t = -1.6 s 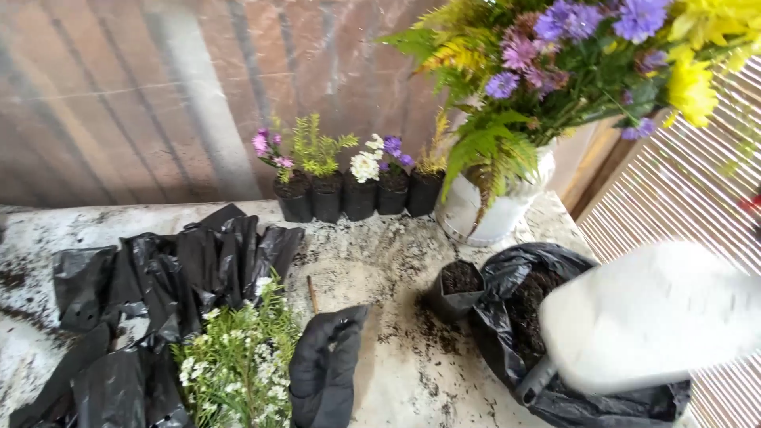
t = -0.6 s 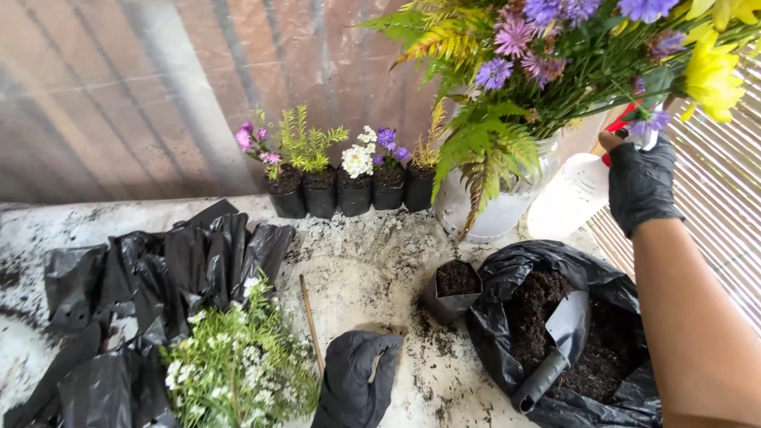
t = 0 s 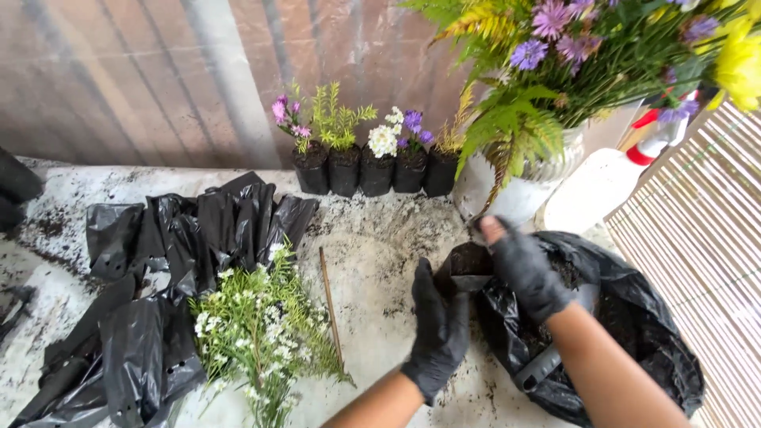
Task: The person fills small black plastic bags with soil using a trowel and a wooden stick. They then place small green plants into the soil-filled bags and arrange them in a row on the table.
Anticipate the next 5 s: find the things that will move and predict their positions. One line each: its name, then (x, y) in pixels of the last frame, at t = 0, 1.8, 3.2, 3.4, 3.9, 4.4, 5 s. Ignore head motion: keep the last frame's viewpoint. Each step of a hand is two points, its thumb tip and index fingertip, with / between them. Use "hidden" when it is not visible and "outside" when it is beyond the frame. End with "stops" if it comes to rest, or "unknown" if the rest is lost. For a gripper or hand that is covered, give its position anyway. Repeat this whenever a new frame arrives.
small soil-filled black bag: (466, 269) (430, 316) (441, 313) (443, 310) (457, 295) stops
black garden trowel: (549, 357) (549, 357) (637, 351) (637, 352) (642, 336) (546, 295) (568, 285)
left hand: (462, 283)/(451, 257) (389, 288)/(412, 278) (471, 343)/(429, 268) (472, 334)/(433, 266) (481, 316)/(439, 249) stops
right hand: (490, 216)/(480, 219) (461, 347)/(470, 305) (662, 369)/(672, 363) (669, 371)/(679, 364) (689, 357)/(695, 342) (570, 297)/(576, 289) (597, 300)/(609, 284)

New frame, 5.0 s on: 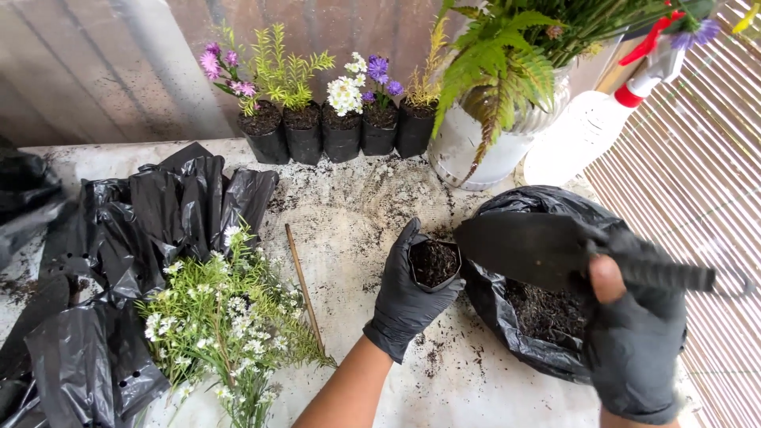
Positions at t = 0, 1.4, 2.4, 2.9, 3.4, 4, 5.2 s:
black garden trowel: (568, 256) (534, 291) (621, 301) (641, 296) (553, 278) (508, 285) (554, 285)
left hand: (460, 281)/(414, 221) (458, 283)/(412, 223) (450, 282)/(416, 223) (447, 287)/(416, 222) (440, 270)/(429, 228) (449, 287)/(421, 226) (447, 295)/(407, 226)
right hand: (593, 264)/(603, 244) (574, 302)/(590, 285) (652, 310)/(660, 311) (676, 315)/(686, 309) (576, 283)/(592, 265) (548, 298)/(559, 279) (543, 327)/(532, 291)

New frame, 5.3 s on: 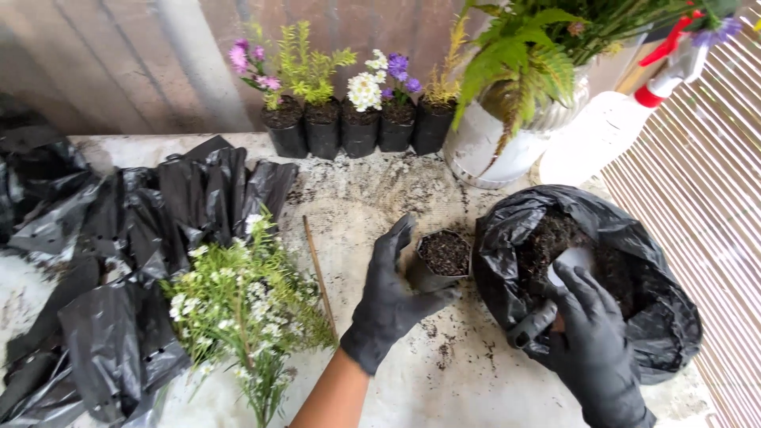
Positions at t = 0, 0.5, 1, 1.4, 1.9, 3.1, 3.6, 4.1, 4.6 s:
thin wooden stick: (320, 277) (313, 263) (404, 245) (522, 221) (485, 229) (478, 207) (488, 240) (510, 210) (407, 295)
left hand: (445, 289)/(409, 222) (245, 329)/(293, 285) (313, 324)/(317, 283) (473, 291)/(403, 216) (470, 271)/(429, 222) (468, 266)/(430, 222) (464, 258)/(440, 229) (468, 278)/(412, 219) (294, 381)/(275, 356)
right hand: (552, 323)/(540, 284) (345, 329)/(315, 312) (444, 334)/(431, 315) (550, 216)/(592, 180) (507, 209)/(519, 185) (491, 181)/(514, 146) (489, 238)/(516, 202) (527, 201)/(562, 154) (437, 373)/(403, 366)

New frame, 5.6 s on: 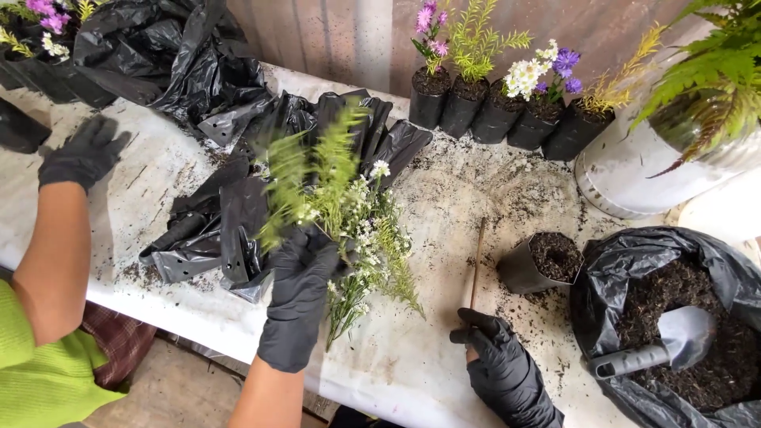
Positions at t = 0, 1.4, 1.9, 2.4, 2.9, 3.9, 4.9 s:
thin wooden stick: (476, 279) (481, 291) (487, 267) (483, 271) (478, 287) (474, 307) (646, 353)
green leafy sprig: (312, 181) (562, 174) (484, 126) (425, 132) (527, 204) (600, 256) (598, 234)
left hand: (324, 241)/(317, 226) (533, 203)/(535, 184) (507, 179)/(514, 172) (470, 165)/(468, 176) (508, 192)/(521, 188) (551, 245)/(570, 243) (559, 239)/(553, 244)
right hand: (475, 336)/(464, 313) (479, 344)/(461, 337) (467, 345)/(457, 337) (461, 347)/(453, 337) (471, 345)/(452, 336) (478, 358)/(458, 335) outside/(679, 419)

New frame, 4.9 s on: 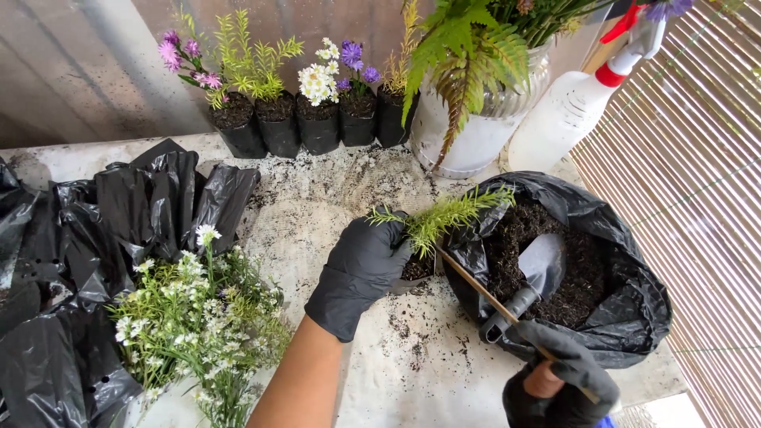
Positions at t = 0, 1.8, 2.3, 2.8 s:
thin wooden stick: (511, 317) (522, 299) (513, 312) (528, 304)
left hand: (409, 237)/(408, 243) (392, 253)/(391, 256) (380, 252)/(397, 248) (394, 248)/(391, 249)
right hand: (571, 397)/(551, 370) (568, 330)/(607, 328) (579, 339)/(580, 330) (581, 395)/(600, 393)

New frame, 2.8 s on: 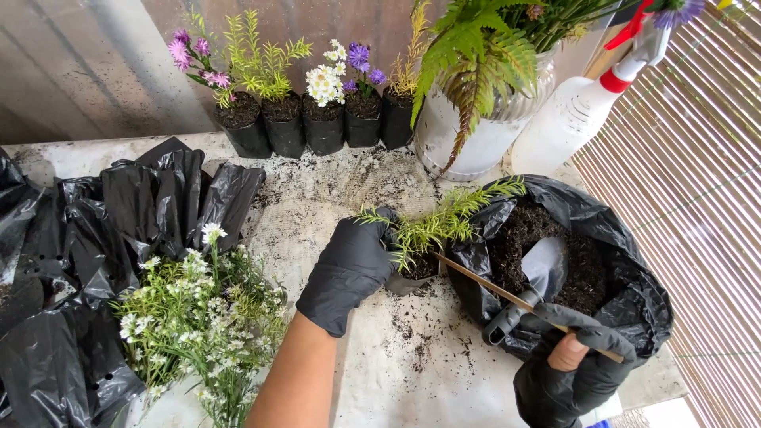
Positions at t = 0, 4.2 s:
thin wooden stick: (527, 307) (410, 297)
green leafy sprig: (442, 222) (417, 74)
flat empty black plastic bag: (232, 199) (258, 156)
left hand: (396, 249)/(392, 250) (257, 204)/(252, 201)
right hand: (579, 397)/(598, 396) (429, 367)/(423, 321)

